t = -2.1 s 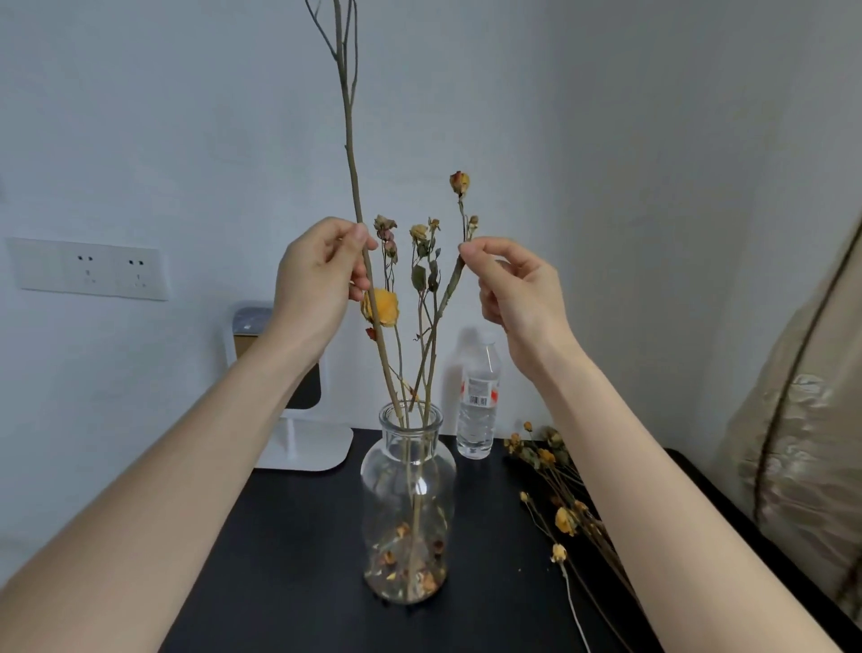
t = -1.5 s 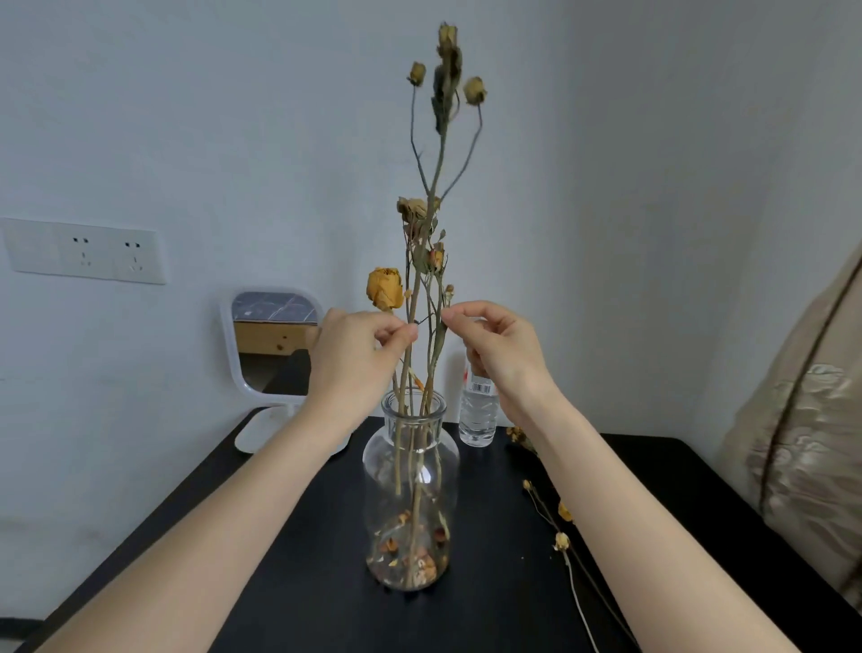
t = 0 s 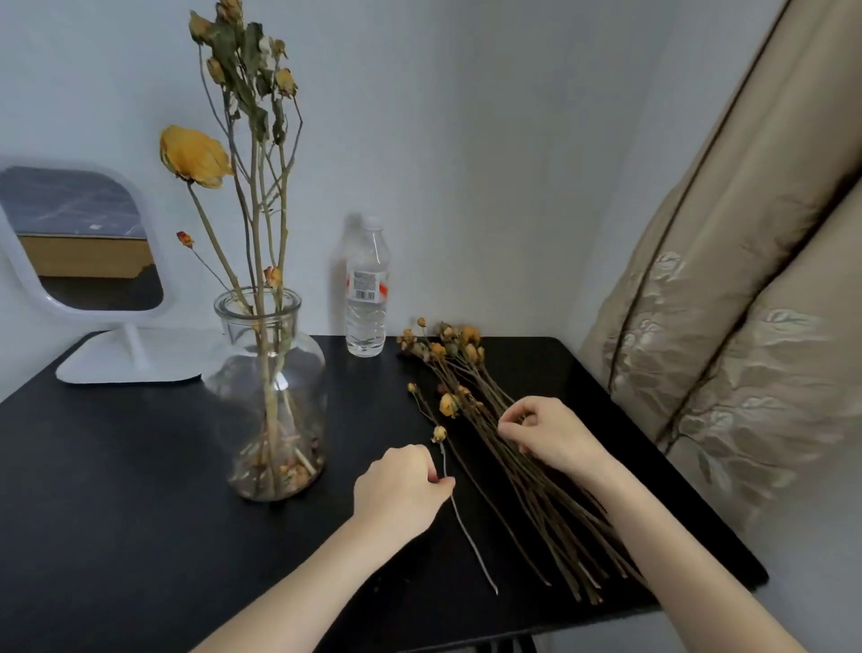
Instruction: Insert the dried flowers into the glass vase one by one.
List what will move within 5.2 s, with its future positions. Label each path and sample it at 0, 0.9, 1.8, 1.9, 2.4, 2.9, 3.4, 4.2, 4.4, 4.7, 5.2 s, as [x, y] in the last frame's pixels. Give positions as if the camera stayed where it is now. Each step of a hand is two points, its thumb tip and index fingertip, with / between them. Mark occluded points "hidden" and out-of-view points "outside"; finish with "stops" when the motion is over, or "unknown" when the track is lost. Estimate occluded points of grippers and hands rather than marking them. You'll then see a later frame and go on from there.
short pale stem with one bud: [459, 518] [409, 513] [413, 461] [416, 456] [370, 329] [176, 133] [237, 278] [234, 375] [244, 380] [258, 388] [258, 388]
long thin dark stem with one bud: hidden [511, 444] [508, 416] [498, 407] [455, 209] outside [295, 70] [238, 260] [229, 228] stops
left hand: [453, 467]/[436, 479] [424, 468]/[412, 477] [412, 412]/[405, 435] [412, 409]/[404, 430] [367, 290]/[373, 296] [153, 79]/[156, 88] [219, 232]/[227, 233] [238, 286]/[224, 290] [280, 359]/[262, 370] [420, 471]/[408, 468] [465, 442]/[448, 465]
right hand: [495, 421]/[495, 423] [489, 421]/[491, 430] [483, 392]/[482, 401] [482, 388]/[477, 399] [448, 246]/[433, 255] [323, 52]/[299, 49] [294, 160]/[280, 163] [277, 270]/[275, 269] [307, 288]/[305, 290] [408, 356]/[403, 356] [491, 423]/[494, 422]

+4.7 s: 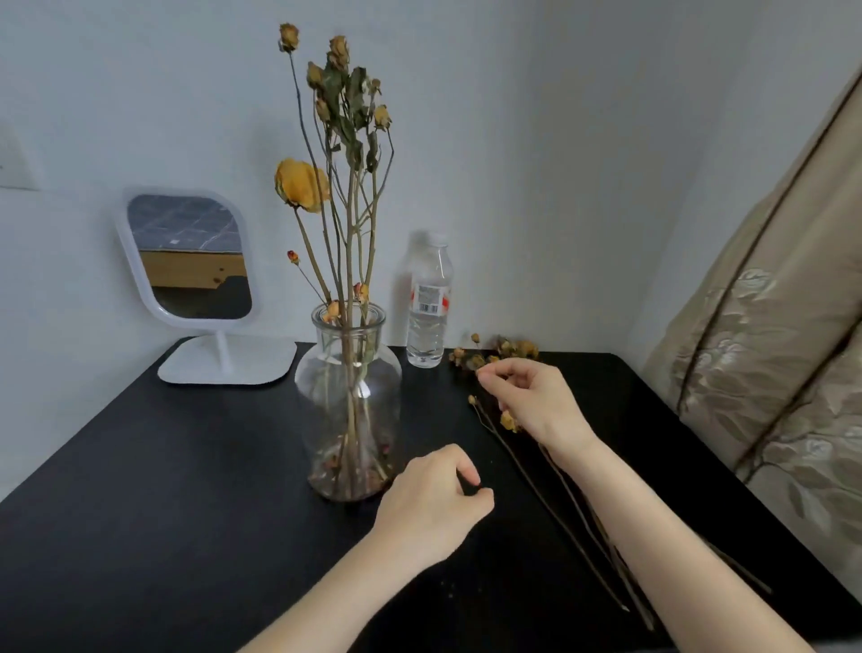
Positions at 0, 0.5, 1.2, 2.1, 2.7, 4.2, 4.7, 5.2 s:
medium brown forked stem with one bud: [544, 501] [544, 501] [522, 489] [457, 252] [264, 71] [333, 330] stops
long crooked stem with one orange bud: hidden hidden [579, 429] [536, 255] [464, 219] [445, 236] [474, 76] [431, 96]
left hand: [495, 484]/[482, 480] [531, 458]/[513, 480] [496, 444]/[482, 465] [437, 244]/[445, 246] [271, 80]/[290, 91] [333, 302]/[290, 314] [391, 345]/[359, 309] [387, 352]/[360, 317]
right hand: [480, 370]/[474, 370] [557, 440]/[560, 439] [543, 425]/[546, 431] [528, 272]/[515, 282] [458, 236]/[449, 247] [442, 256]/[430, 268] [447, 130]/[436, 134] [412, 166]/[400, 170]

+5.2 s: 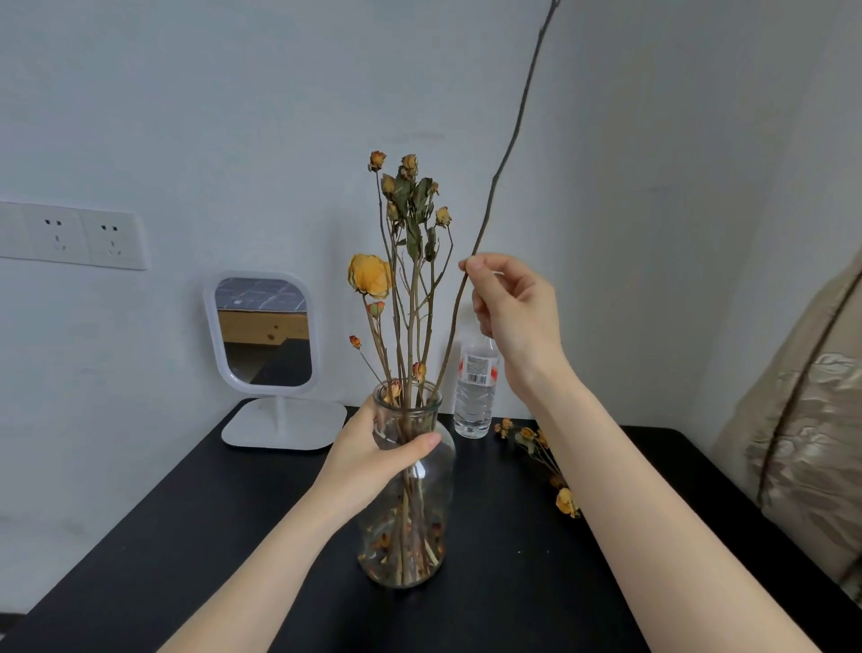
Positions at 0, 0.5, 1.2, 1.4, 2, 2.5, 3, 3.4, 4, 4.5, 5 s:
long crooked stem with one orange bud: [490, 202] [433, 264] [448, 339] stops
dried yellow rose: [641, 560] [641, 560] [641, 560] [641, 560] [641, 560] [641, 560] [668, 570] [661, 564] [650, 550] [623, 502] [473, 349]
long branched stem with bud cluster: hidden hidden hidden hidden hidden hidden [661, 557] [656, 552] [648, 510] [642, 455] [566, 251]
left hand: [442, 431]/[417, 395] [440, 432]/[414, 394] [439, 427]/[412, 393] [437, 428]/[405, 390] [512, 579]/[511, 562] [621, 540]/[617, 558] [617, 542]/[620, 554] [619, 544]/[622, 552] [615, 520]/[615, 520] [589, 465]/[597, 471] [450, 302]/[458, 307]
right hand: [472, 260]/[460, 264] [424, 346]/[425, 358] [426, 355]/[423, 365] [438, 365]/[439, 362] [592, 495]/[585, 497] [666, 538]/[666, 535] [636, 552]/[638, 549] [627, 543]/[634, 547] [655, 509]/[655, 516] [645, 458]/[635, 471] [564, 322]/[550, 330]

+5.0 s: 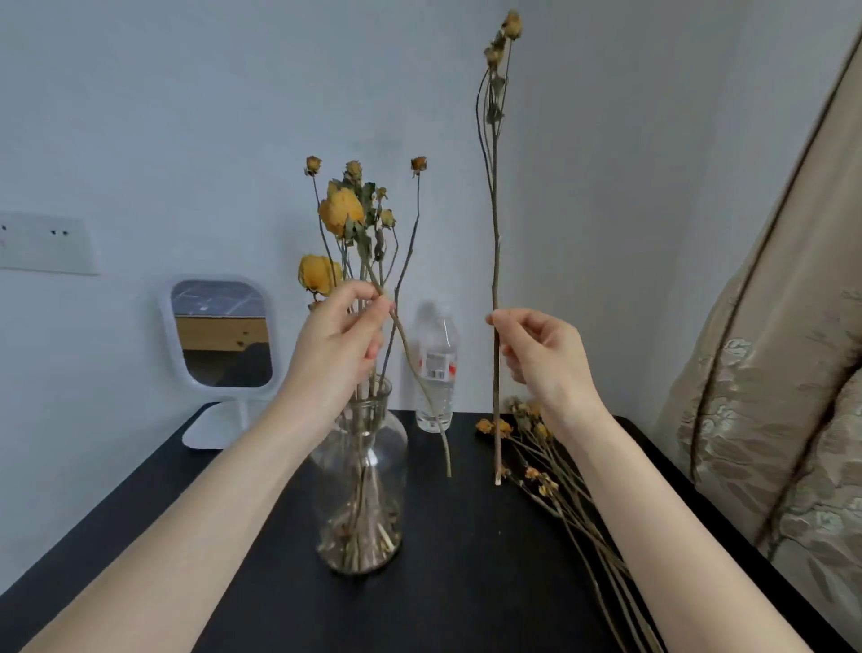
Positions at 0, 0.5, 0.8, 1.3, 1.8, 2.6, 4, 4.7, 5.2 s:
dried yellow rose: [400, 337] [311, 208] [333, 290] [357, 351] [361, 395] [350, 425] stops
long branched stem with bud cluster: [496, 249] [435, 186] [425, 199] [421, 214] [425, 218] [439, 155] [383, 234] [400, 294] [389, 316]
left hand: [387, 296]/[395, 301] [297, 168]/[307, 181] [331, 256]/[340, 265] [362, 316]/[361, 324] [371, 366]/[366, 377] [396, 383]/[357, 350] [369, 357]/[369, 349] [367, 355]/[367, 349] [372, 369]/[365, 349]
right hand: [496, 314]/[484, 321] [436, 250]/[424, 255] [427, 263]/[416, 271] [424, 277]/[411, 281] [426, 276]/[412, 281] [420, 231]/[406, 236] [377, 322]/[372, 332] [379, 331]/[377, 348] [357, 372]/[369, 391]

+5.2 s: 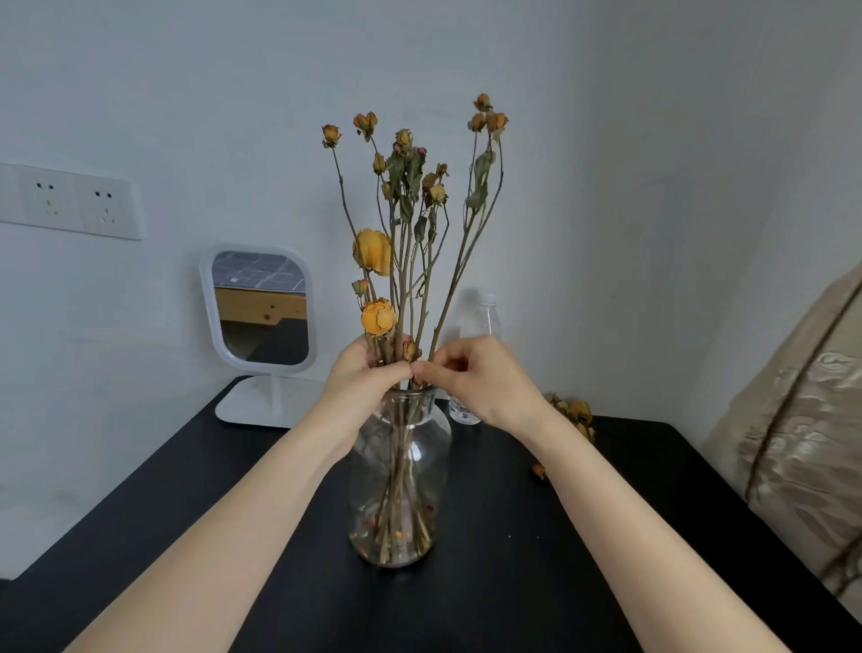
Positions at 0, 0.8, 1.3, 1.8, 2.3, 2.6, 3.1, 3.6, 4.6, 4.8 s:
long branched stem with bud cluster: [447, 303] [445, 323] stops
medium stem with small pale bud cluster: hidden hidden [651, 617] [648, 625] [615, 603] [602, 593] [572, 597] [550, 596] [520, 593] [515, 595]
long dried stem with twin orange blooms: hidden hidden [645, 527] [645, 527] [659, 535] [663, 523] [669, 517] [673, 531] [682, 537] [614, 471]
left hand: [422, 358]/[415, 337] [380, 397]/[360, 358] [582, 570]/[592, 553] [629, 555]/[623, 571] [610, 538]/[611, 557] [601, 531]/[602, 550] [572, 525]/[577, 538] [551, 529]/[552, 541] [525, 526]/[521, 537] [521, 526]/[518, 536]
right hand: [409, 361]/[419, 382] [425, 356]/[431, 354] [620, 493]/[619, 477] [631, 551]/[645, 553] [643, 529]/[653, 543] [643, 513]/[651, 526] [643, 507]/[645, 519] [625, 519]/[639, 529] [637, 520]/[641, 533] [633, 523]/[640, 511]

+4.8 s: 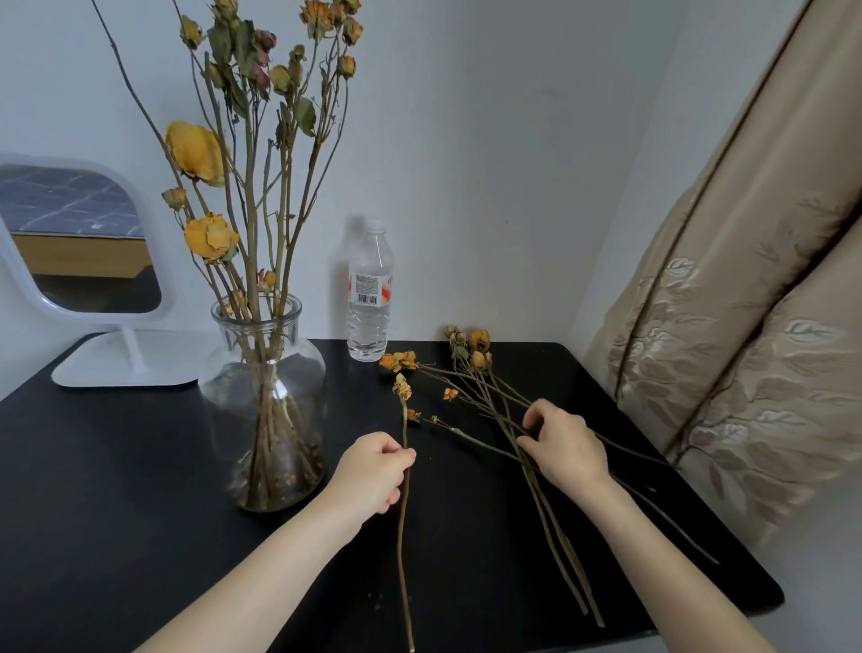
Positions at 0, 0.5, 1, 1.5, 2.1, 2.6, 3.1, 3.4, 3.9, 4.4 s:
medium stem with small pale bud cluster: [401, 514] [400, 514] [398, 471] [179, 135] [169, 87] [211, 161] [257, 255] [255, 274] [266, 267] [266, 341]
dried stem with dark red-orange bud: [532, 466] [537, 468] [523, 419] [341, 34] [294, 1] [279, 28] [286, 54] [294, 72] [322, 108] [316, 129]
left hand: [410, 450]/[406, 460] [408, 450]/[403, 461] [406, 418]/[410, 436] [193, 138]/[222, 161] [169, 82]/[198, 103] [212, 153]/[226, 170] [254, 239]/[263, 251] [252, 251]/[209, 249] [290, 185]/[259, 177] [285, 266]/[258, 252]
right hand: [516, 432]/[522, 421] [489, 440]/[494, 441] [490, 342]/[480, 357] [364, 91]/[354, 115] [331, 65]/[325, 89] [323, 84]/[314, 103] [328, 99]/[321, 122] [335, 116]/[326, 134] [357, 140]/[349, 157] [349, 159]/[342, 176]

